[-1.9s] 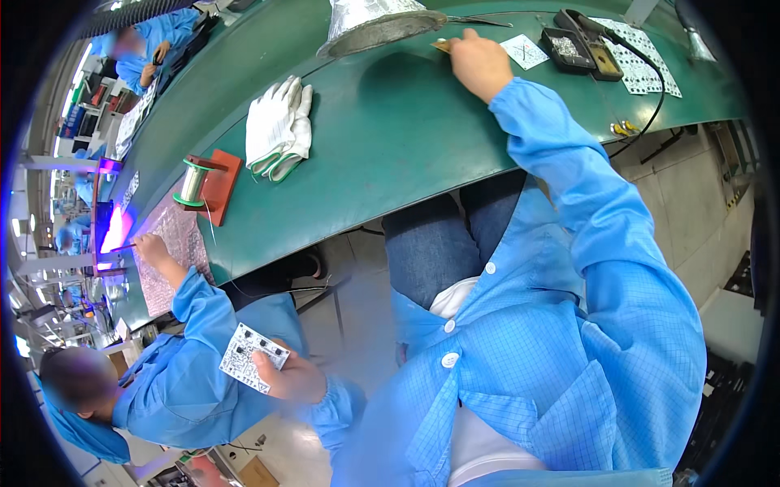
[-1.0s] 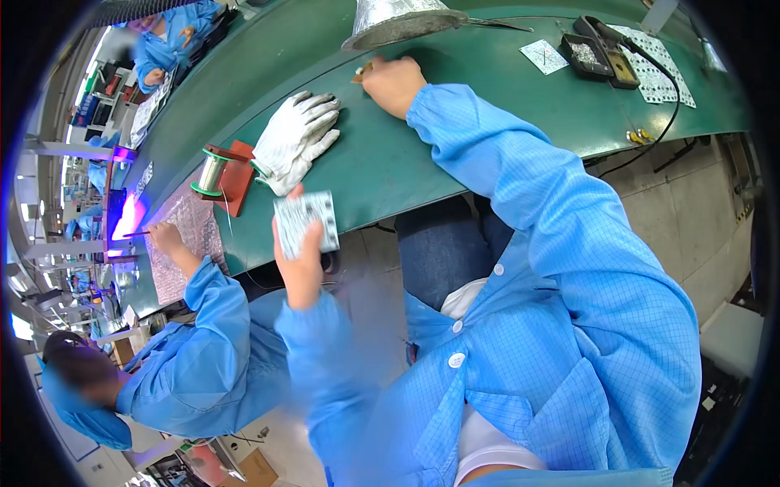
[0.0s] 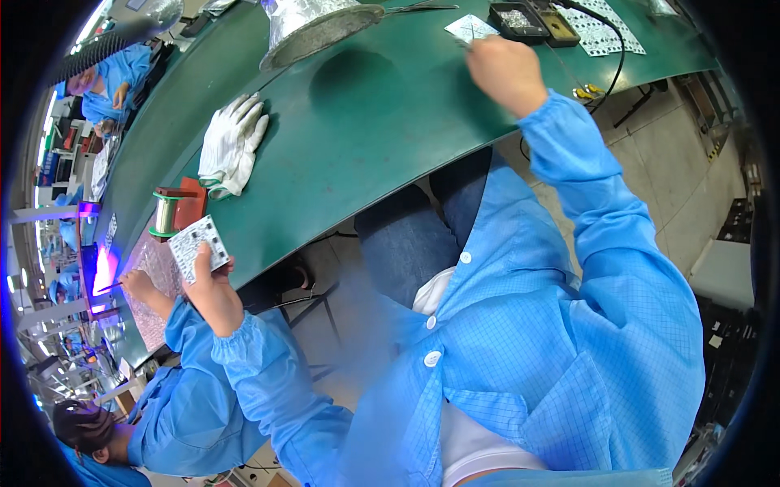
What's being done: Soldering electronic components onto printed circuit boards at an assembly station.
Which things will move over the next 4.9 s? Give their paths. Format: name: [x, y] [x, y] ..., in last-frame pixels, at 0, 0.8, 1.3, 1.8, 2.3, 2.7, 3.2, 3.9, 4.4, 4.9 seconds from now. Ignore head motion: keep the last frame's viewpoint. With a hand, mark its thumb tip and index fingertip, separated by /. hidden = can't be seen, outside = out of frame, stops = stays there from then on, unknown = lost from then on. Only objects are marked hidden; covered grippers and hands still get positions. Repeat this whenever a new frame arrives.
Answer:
small white circuit board: [197, 248] [210, 203] [224, 93] [225, 85] [225, 77] stops
small white circuit board: [467, 44] [400, 35] [374, 97] [411, 61] [509, 25] [650, 46] [623, 46] [668, 41] [471, 32] outside
white circuit board panel strip: [618, 24] [618, 24] [618, 24] [618, 24] [618, 24] [618, 24] [604, 22] [653, 6] [359, 76] [361, 18]
left hand: [201, 246]/[200, 237] [215, 196]/[215, 192] [231, 84]/[232, 91] [233, 145]/[226, 134] [342, 244]/[334, 236] [355, 249]/[346, 246] [375, 263]/[366, 252] [385, 247]/[373, 238] [262, 96]/[303, 71] [277, 51]/[296, 31]
right hand: [461, 60]/[462, 59] [407, 58]/[402, 55] [380, 113]/[385, 108] [411, 62]/[415, 68] [518, 29]/[513, 24] [652, 41]/[650, 46] [625, 42]/[630, 46] [670, 38]/[665, 36] [479, 24]/[454, 21] outside

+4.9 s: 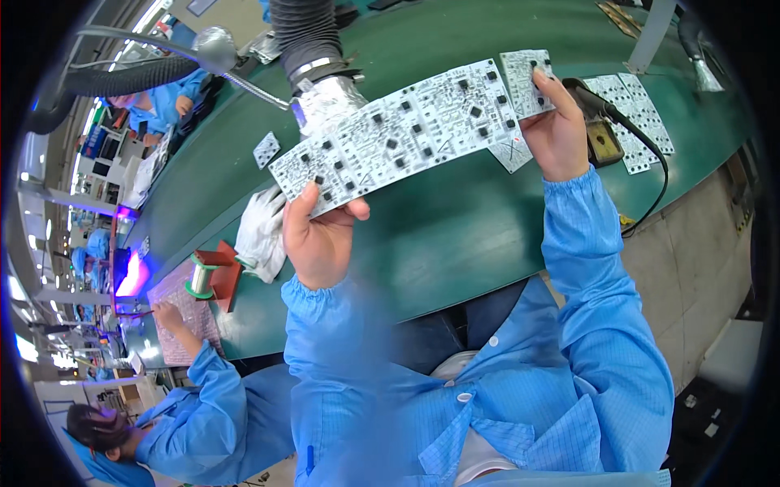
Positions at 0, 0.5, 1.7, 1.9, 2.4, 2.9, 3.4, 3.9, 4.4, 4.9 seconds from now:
small white circuit board: [528, 83] [519, 87] [420, 80] stops
white circuit board panel strip: [396, 136] [412, 167] [378, 156] [368, 188] [348, 242] [332, 216] [316, 215] [323, 213] [346, 210] [345, 207]
small white circuit board: hidden hidden hidden hidden [422, 167] [431, 158] [412, 179] [410, 190] [444, 133] [451, 156]
left hand: [304, 188]/[325, 162] [322, 204]/[342, 172] [277, 230]/[302, 175] [334, 225]/[329, 173] [363, 222]/[339, 191] [338, 214]/[322, 179] [309, 218]/[313, 185] [317, 212]/[327, 182] [349, 209]/[356, 178] [351, 207]/[358, 176]
right hand: [539, 77]/[522, 64] [533, 84]/[519, 76] [463, 129]/[446, 131] [444, 160]/[433, 163] [436, 175]/[428, 166] [449, 164]/[433, 158] [432, 190]/[423, 180] [427, 200]/[431, 191] [453, 150]/[450, 136] [461, 168]/[458, 155]

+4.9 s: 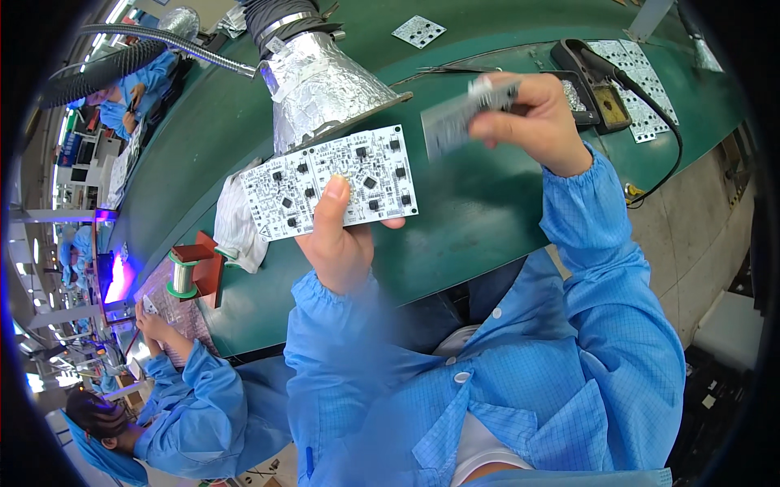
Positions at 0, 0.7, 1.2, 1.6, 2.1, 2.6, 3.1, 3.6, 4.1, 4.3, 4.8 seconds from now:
white circuit board panel strip: [330, 183] [329, 181] [326, 177] [366, 158] [318, 188] [313, 179] [310, 175] [317, 176] [347, 182] [345, 183] [338, 178]
small white circuit board: [468, 116] [464, 12] [429, 17] stops
small white circuit board: hidden hidden hidden hidden [426, 129] [415, 143] [418, 232] [413, 209] [426, 102] [429, 93] [415, 121]
left hand: [338, 183]/[344, 146] [340, 182]/[330, 144] [338, 177]/[339, 144] [320, 187]/[330, 153] [321, 189]/[328, 170] [306, 183]/[320, 162] [311, 180]/[325, 168] [310, 179]/[328, 169] [337, 183]/[351, 171] [340, 183]/[355, 172] [330, 182]/[342, 164]
right hand: [470, 130]/[465, 115] [460, 15]/[473, 14] [436, 99]/[423, 98] [426, 152]/[410, 141] [416, 141]/[408, 138] [414, 160]/[407, 148] [423, 219]/[404, 209] [433, 214]/[412, 202] [433, 126]/[425, 96] [444, 103]/[435, 79] [432, 134]/[420, 108]

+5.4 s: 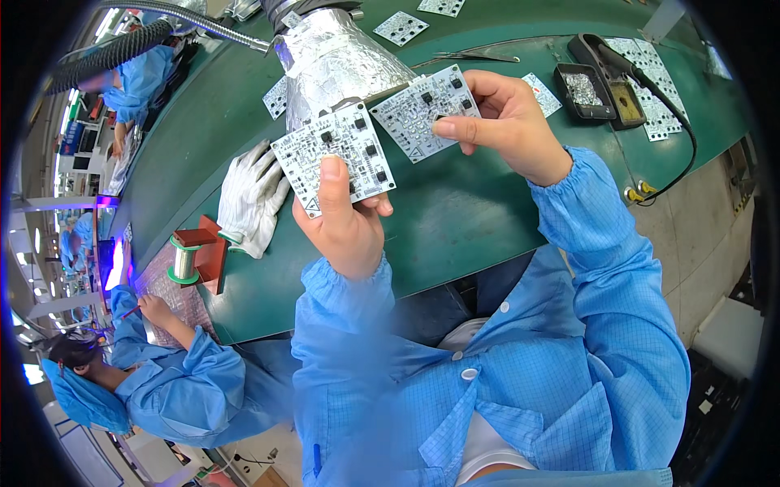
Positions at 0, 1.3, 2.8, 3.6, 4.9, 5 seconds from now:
white circuit board panel strip: [333, 158] [352, 155] [207, 153] stops
small white circuit board: [425, 113] [439, 99] [428, 140] outside stops
white circuit board panel strip: [662, 78] [662, 78] [662, 78] hidden outside [423, 101]
left hand: [325, 162]/[340, 147] [350, 156]/[362, 146] [192, 133]/[190, 133] [405, 256]/[398, 235] [423, 263]/[412, 229] [460, 284]/[430, 214]
right hand: [441, 127]/[432, 105] [452, 111]/[435, 84] [452, 137]/[441, 116] unknown

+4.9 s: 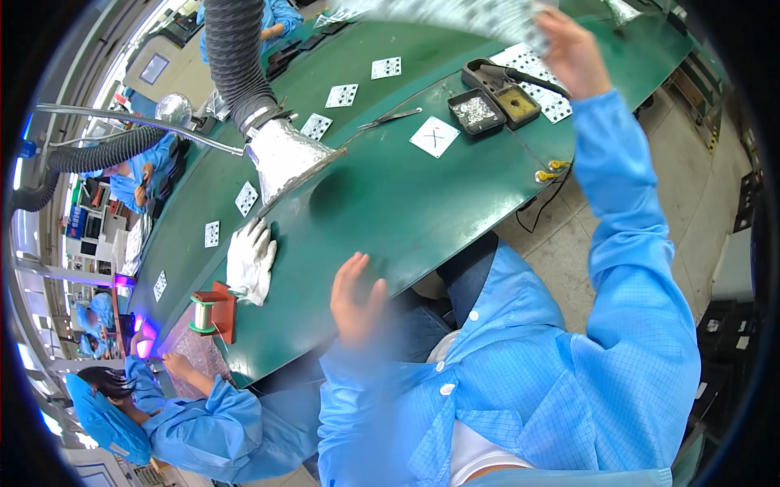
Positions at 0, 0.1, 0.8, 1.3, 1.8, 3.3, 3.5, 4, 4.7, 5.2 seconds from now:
white circuit board panel strip: [457, 15] [341, 168] [282, 187] [296, 206] [311, 208] [362, 238] [385, 245] [392, 259] [298, 247] [298, 215]
white circuit board marked with an X: [434, 136] [433, 136] [427, 134] [419, 134] [410, 134] [379, 266] [384, 94] [393, 100] [420, 119] [426, 125]
left hand: [374, 281]/[360, 258] [385, 279]/[359, 239] [247, 232]/[238, 196] [265, 233]/[255, 202] [281, 226]/[265, 194] [344, 235]/[349, 212] [364, 246]/[373, 218] [366, 255]/[382, 225] [269, 254]/[281, 234] [265, 230]/[276, 207]
right hand: [547, 26]/[534, 15] [450, 106]/[425, 90] [430, 152]/[434, 137] [427, 122]/[433, 118] [399, 133]/[400, 128] [402, 246]/[388, 242] [387, 105]/[383, 89] [400, 108]/[397, 94] [429, 125]/[420, 118] [356, 175]/[342, 174]

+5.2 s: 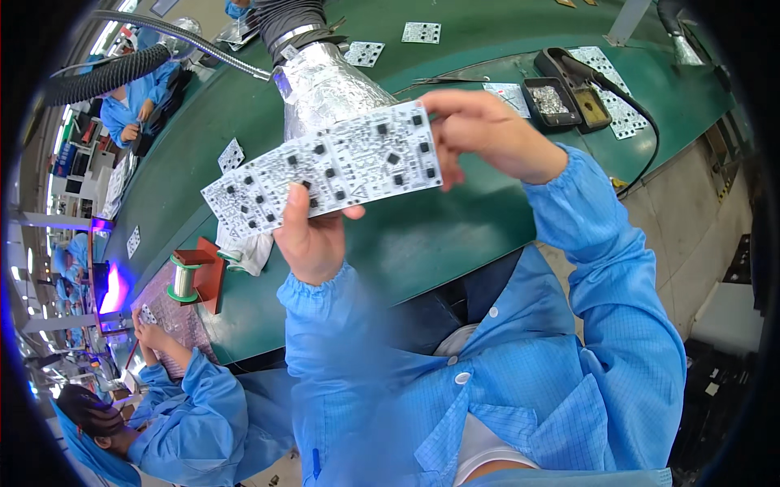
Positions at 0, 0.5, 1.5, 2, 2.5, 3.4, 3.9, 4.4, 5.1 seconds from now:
white circuit board panel strip: [323, 170] [331, 237] [286, 207] [293, 204] [294, 201] [295, 198] [353, 171] [355, 185] [308, 193]
small white circuit board: hidden [406, 159] [390, 160] [395, 165] [399, 160] [455, 39] stops
left hand: [288, 188]/[306, 157] [357, 189]/[339, 168] [305, 194]/[301, 170] [316, 188]/[314, 167] [315, 184]/[315, 167] [309, 190]/[317, 165] [311, 193]/[323, 171] [329, 194]/[324, 179] [307, 187]/[305, 168]
right hand: [444, 139]/[414, 132] [402, 166]/[402, 156] [398, 169]/[398, 156] [400, 173]/[396, 162] [404, 170]/[396, 158] [458, 25]/[464, 24] [405, 158]/[391, 158] [399, 174]/[386, 171] [402, 155]/[388, 160]

